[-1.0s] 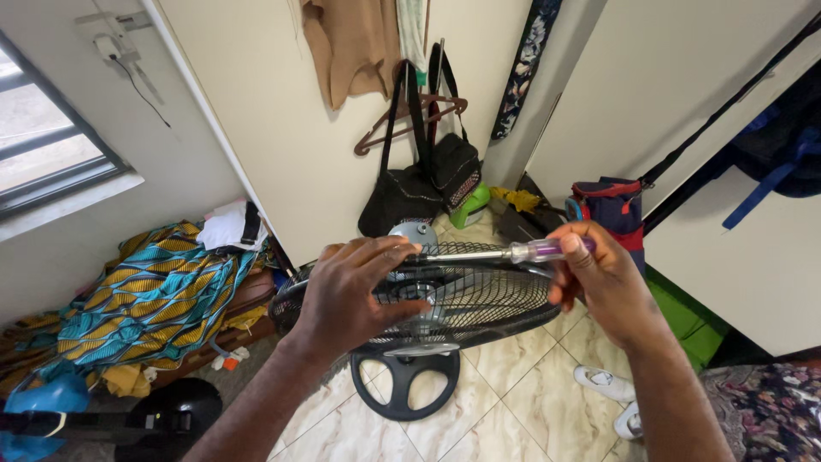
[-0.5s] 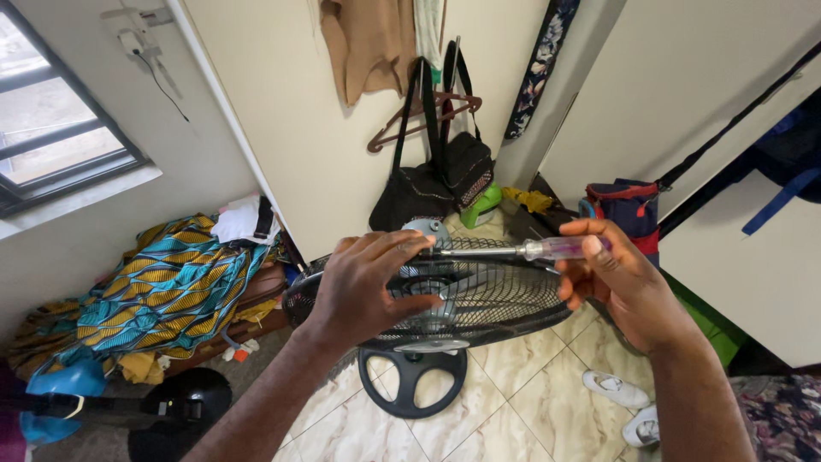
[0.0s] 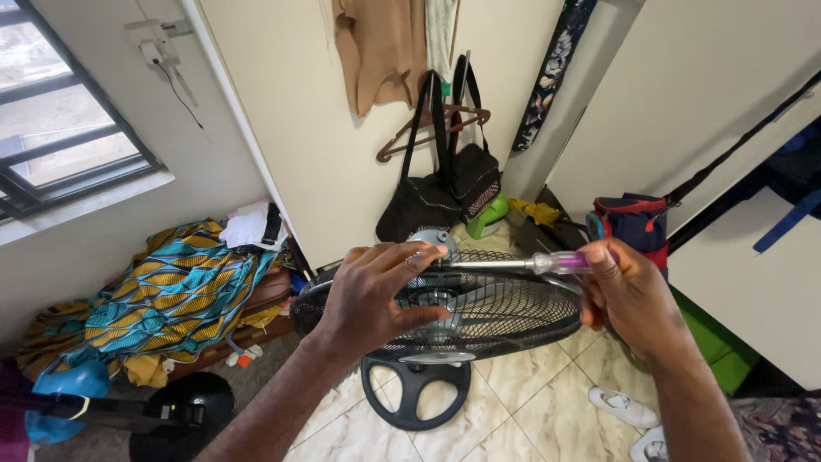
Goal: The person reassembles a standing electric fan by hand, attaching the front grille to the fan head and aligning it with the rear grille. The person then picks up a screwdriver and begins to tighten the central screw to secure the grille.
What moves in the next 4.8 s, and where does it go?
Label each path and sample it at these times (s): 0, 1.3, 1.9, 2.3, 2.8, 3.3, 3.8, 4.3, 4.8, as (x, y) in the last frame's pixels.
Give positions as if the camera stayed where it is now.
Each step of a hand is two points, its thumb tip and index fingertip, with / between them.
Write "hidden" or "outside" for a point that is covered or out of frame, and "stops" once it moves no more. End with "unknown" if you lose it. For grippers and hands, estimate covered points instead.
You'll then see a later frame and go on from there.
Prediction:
screwdriver with clear purple handle: (534, 263) (527, 262) (528, 264) (531, 261) (530, 264) (536, 263) (535, 262) (644, 261) (517, 328)
left hand: (448, 324)/(437, 249) (445, 317)/(438, 244) (447, 323)/(441, 245) (446, 322)/(440, 250) (451, 320)/(441, 250) (450, 322)/(445, 251) (455, 317)/(448, 245) (459, 316)/(454, 240) (437, 273)/(433, 250)
right hand: (591, 249)/(572, 262) (588, 253)/(571, 267) (587, 252)/(569, 268) (595, 259)/(575, 249) (588, 258)/(570, 250) (595, 266)/(583, 246) (602, 254)/(580, 256) (728, 236)/(678, 251) (562, 290)/(551, 292)

